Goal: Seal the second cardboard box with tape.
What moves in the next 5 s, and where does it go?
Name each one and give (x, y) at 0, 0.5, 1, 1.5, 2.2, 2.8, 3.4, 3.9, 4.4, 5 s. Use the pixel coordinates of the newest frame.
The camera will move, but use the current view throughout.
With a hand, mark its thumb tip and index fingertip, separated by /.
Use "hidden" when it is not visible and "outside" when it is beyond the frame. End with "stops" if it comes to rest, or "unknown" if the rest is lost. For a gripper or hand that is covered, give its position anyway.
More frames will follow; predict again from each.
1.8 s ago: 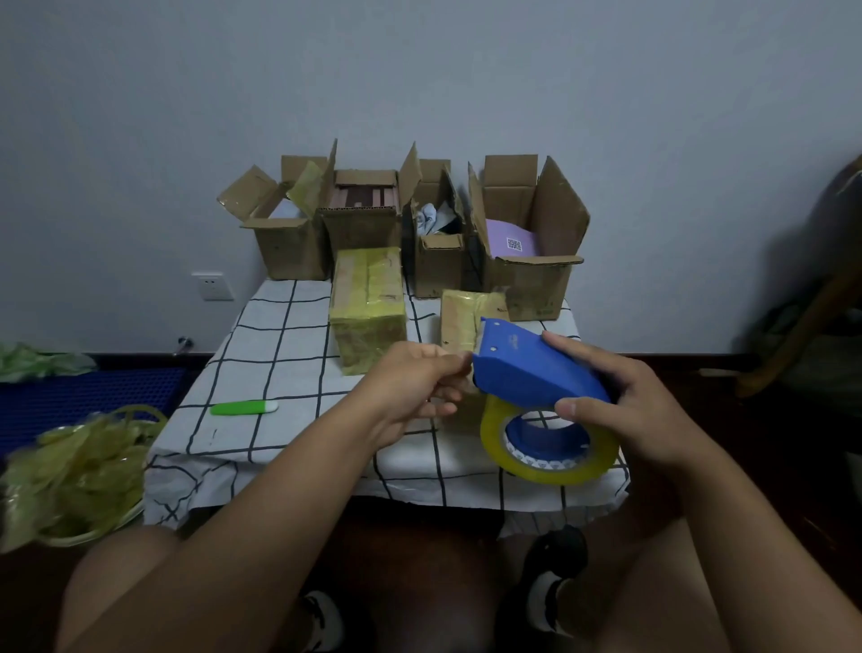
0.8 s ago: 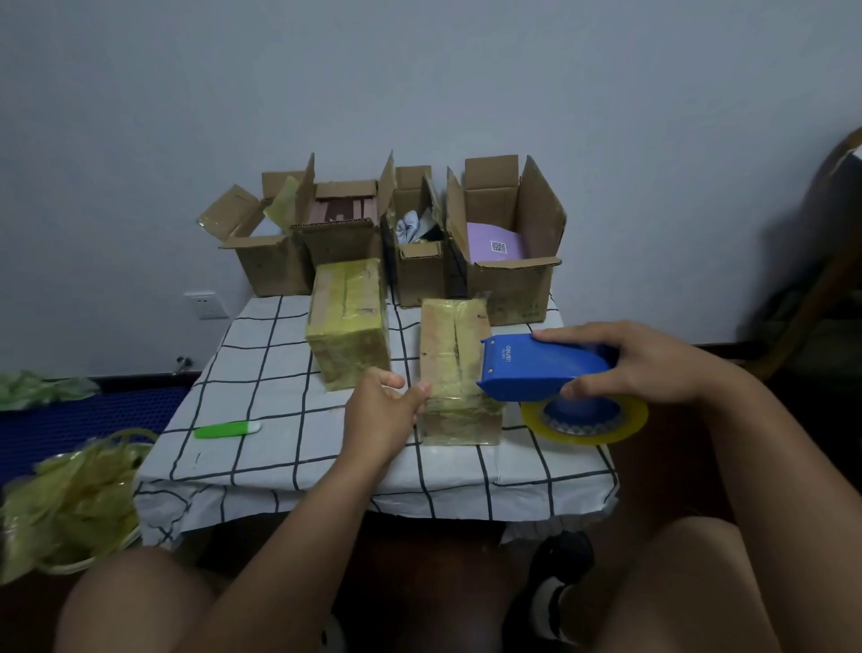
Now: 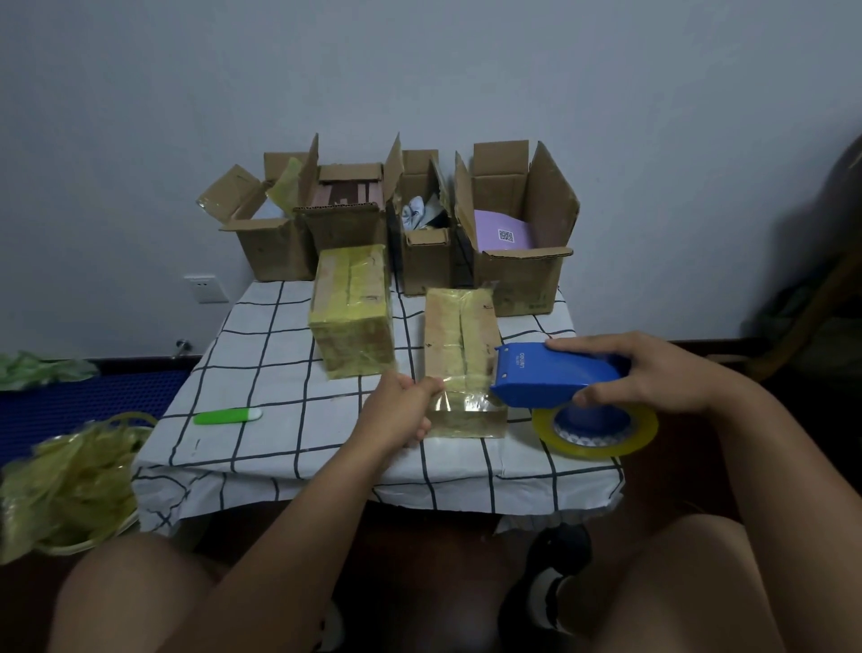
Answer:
blue tape dispenser with yellowish tape roll: (572, 390) (567, 395) (557, 403) (582, 405) (594, 403) (589, 394) (620, 388) (527, 350) (528, 352) (537, 353)
left hand: (439, 375)/(419, 386) (436, 410)/(464, 378) (468, 417)/(474, 383) (474, 405)/(483, 377) (452, 416)/(494, 375) (469, 411)/(488, 372) (472, 405)/(489, 372) (468, 437)/(480, 381) (481, 443)/(478, 375) (510, 419)/(498, 390)
right hand: (570, 394)/(543, 340) (564, 398)/(542, 342) (557, 408)/(535, 351) (584, 412)/(561, 352) (601, 414)/(571, 353) (556, 387)/(520, 356) (576, 380)/(557, 338) (517, 345)/(555, 308) (521, 354)/(556, 314) (529, 354)/(566, 316)

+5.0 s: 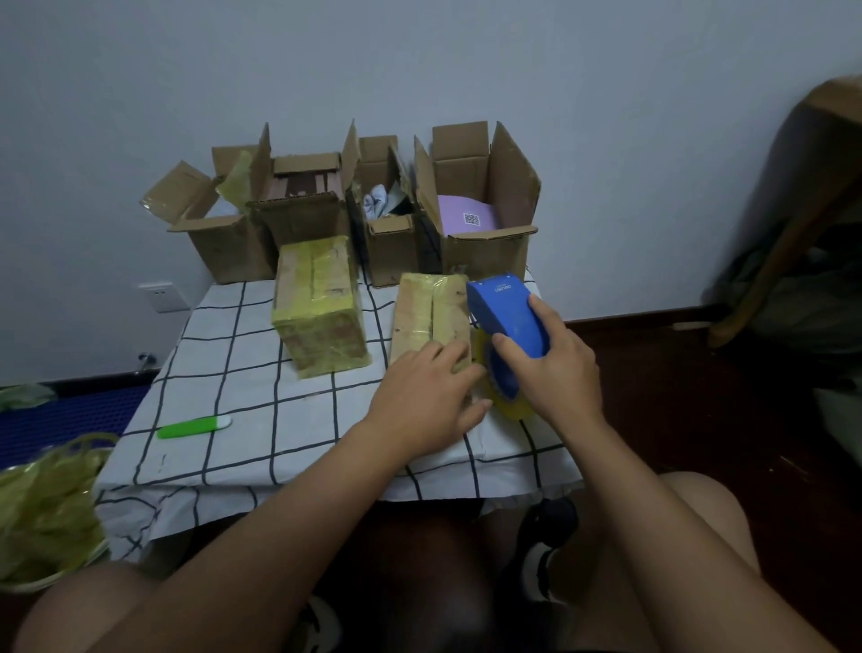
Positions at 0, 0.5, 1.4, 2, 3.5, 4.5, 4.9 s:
left hand: (487, 400)/(473, 373) (490, 382)/(493, 350) (485, 381)/(487, 372) (465, 378)/(456, 374) (433, 383)/(431, 359) (416, 380)/(421, 357) (404, 385)/(401, 390)
right hand: (500, 334)/(534, 293) (518, 332)/(551, 297) (511, 337)/(546, 296) (509, 337)/(545, 298) (504, 339)/(541, 297) stops

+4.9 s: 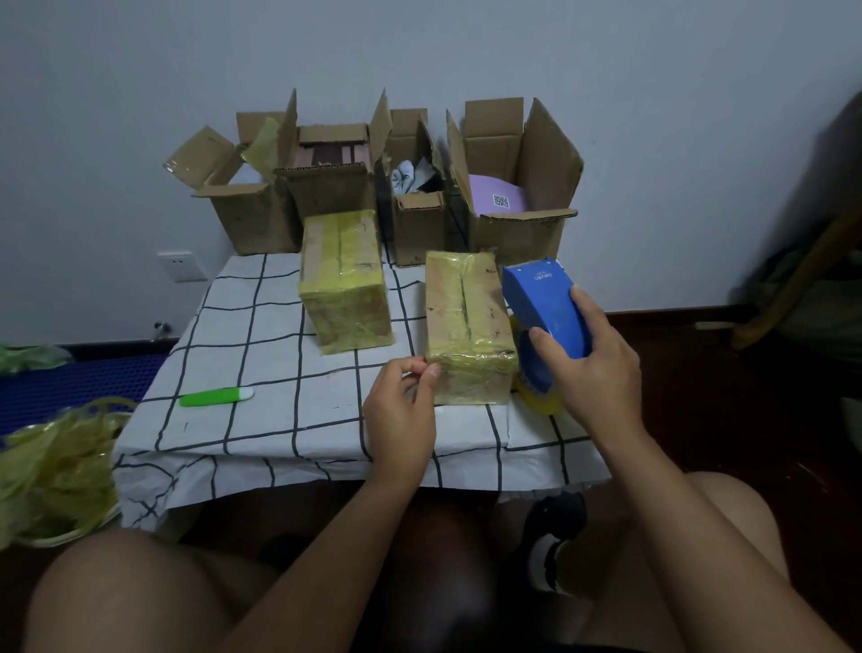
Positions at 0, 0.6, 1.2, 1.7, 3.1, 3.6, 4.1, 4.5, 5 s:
blue tape dispenser with yellowish tape roll: (545, 324) (546, 324) (545, 325) (545, 324) (558, 323) (610, 327) (660, 306) (620, 330) (579, 333)
small taped brown cardboard box: (469, 327) (469, 327) (468, 326) (468, 325) (461, 322) (438, 328) (471, 369) (468, 350) (462, 344)
left hand: (430, 367)/(428, 372) (430, 366)/(430, 366) (432, 353)/(424, 365) (443, 356)/(442, 352) (505, 358)/(498, 348) (463, 355)/(445, 318) (478, 381)/(483, 354) (475, 392)/(473, 367) (433, 381)/(431, 374)
right hand: (538, 331)/(578, 285) (539, 331)/(579, 287) (537, 333)/(577, 287) (539, 334)/(579, 286) (553, 326)/(594, 286) (616, 316)/(656, 293) (677, 293)/(725, 265) (629, 321)/(673, 278) (584, 334)/(618, 274)

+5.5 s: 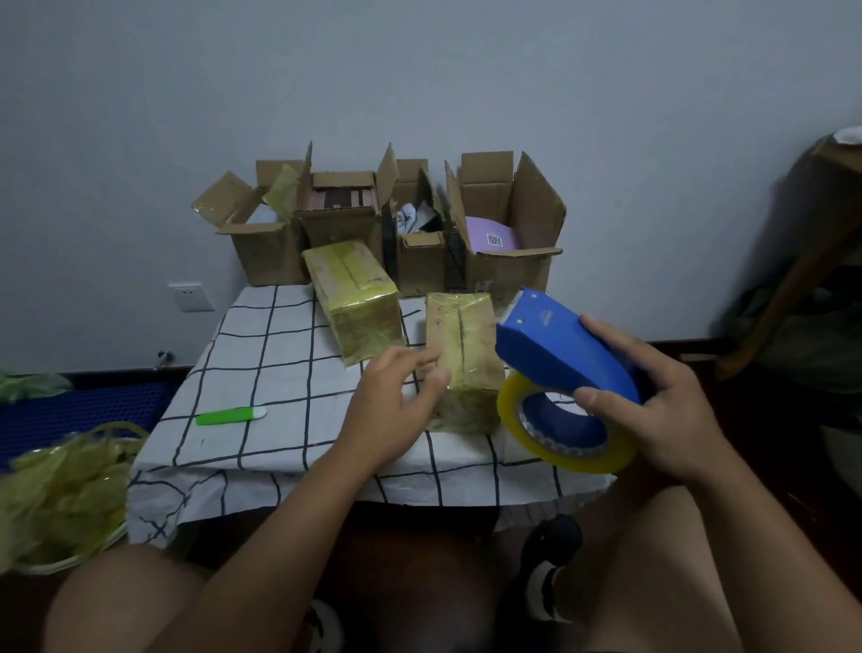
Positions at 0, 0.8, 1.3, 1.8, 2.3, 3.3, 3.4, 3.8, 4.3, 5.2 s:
blue tape dispenser with yellowish tape roll: (566, 377) (551, 405) (570, 387) (561, 386) (560, 390) (557, 396) (557, 397) (609, 403) (595, 383) (548, 354)
left hand: (444, 368)/(443, 353) (443, 368)/(444, 379) (435, 367)/(426, 370) (430, 385)/(431, 388) (432, 374)/(422, 396) (466, 409)/(477, 387) (467, 405)/(475, 388) (465, 427)/(499, 378) (466, 417)/(496, 376) (471, 425)/(510, 382)
right hand: (581, 399)/(582, 315) (570, 434)/(549, 343) (572, 393)/(547, 333) (557, 389)/(530, 333) (559, 394)/(533, 341) (558, 398)/(535, 345) (561, 400)/(542, 347) (603, 405)/(570, 354) (555, 382)/(522, 352) (540, 338)/(563, 302)

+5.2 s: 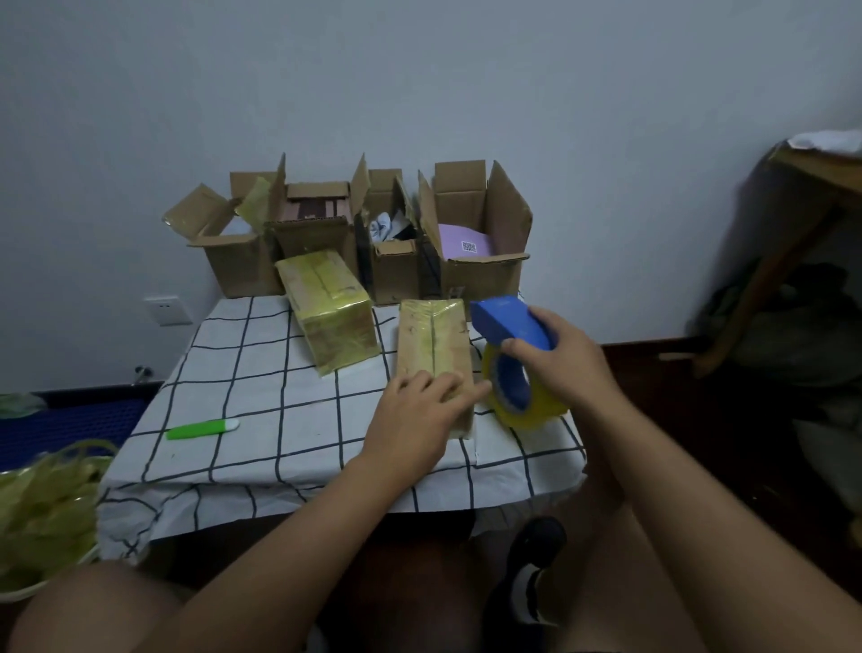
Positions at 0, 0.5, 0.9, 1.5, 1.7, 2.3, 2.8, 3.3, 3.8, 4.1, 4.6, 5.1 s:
blue tape dispenser with yellowish tape roll: (515, 357) (508, 351) (506, 349) (505, 340) stops
left hand: (442, 428)/(478, 385) (439, 422)/(471, 388) (445, 415)/(466, 396) (472, 378)/(473, 379) (474, 386)/(478, 380) (481, 389)/(490, 384) (477, 393)/(474, 392) (478, 390)/(471, 375) (478, 388)/(472, 384) (468, 394)/(472, 377) (465, 393)/(469, 378) (455, 391)/(465, 383)
right hand: (505, 341)/(528, 305) (496, 367)/(538, 323) (496, 360)/(535, 320) stops

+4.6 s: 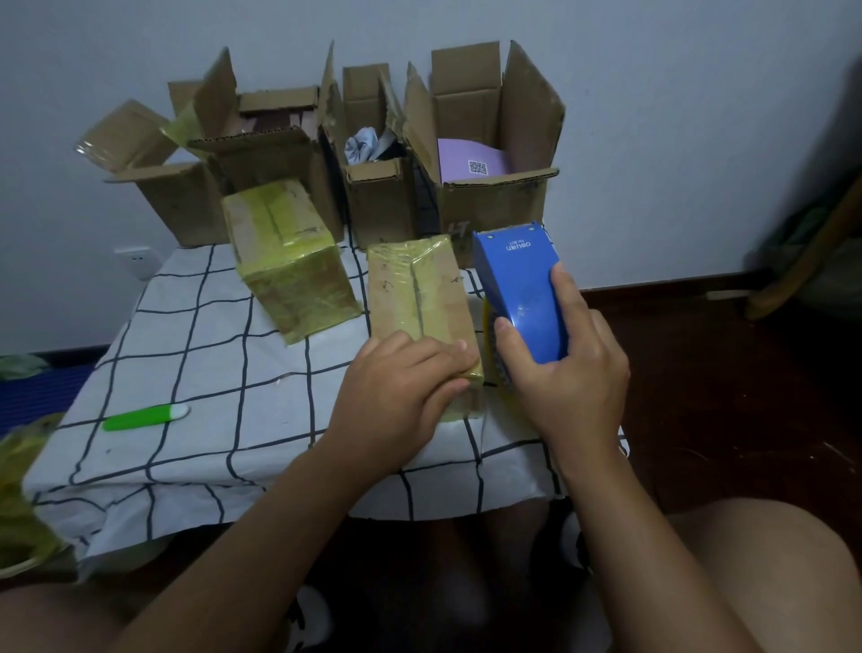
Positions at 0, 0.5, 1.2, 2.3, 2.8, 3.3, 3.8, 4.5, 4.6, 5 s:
left hand: (463, 374)/(470, 352) (450, 372)/(465, 358) (442, 371)/(450, 359) (431, 376)/(428, 358) (411, 378)/(416, 350) (407, 384)/(406, 352) (393, 376)/(398, 358) (374, 398)/(372, 393) (371, 397)/(373, 390) (370, 391)/(371, 388)

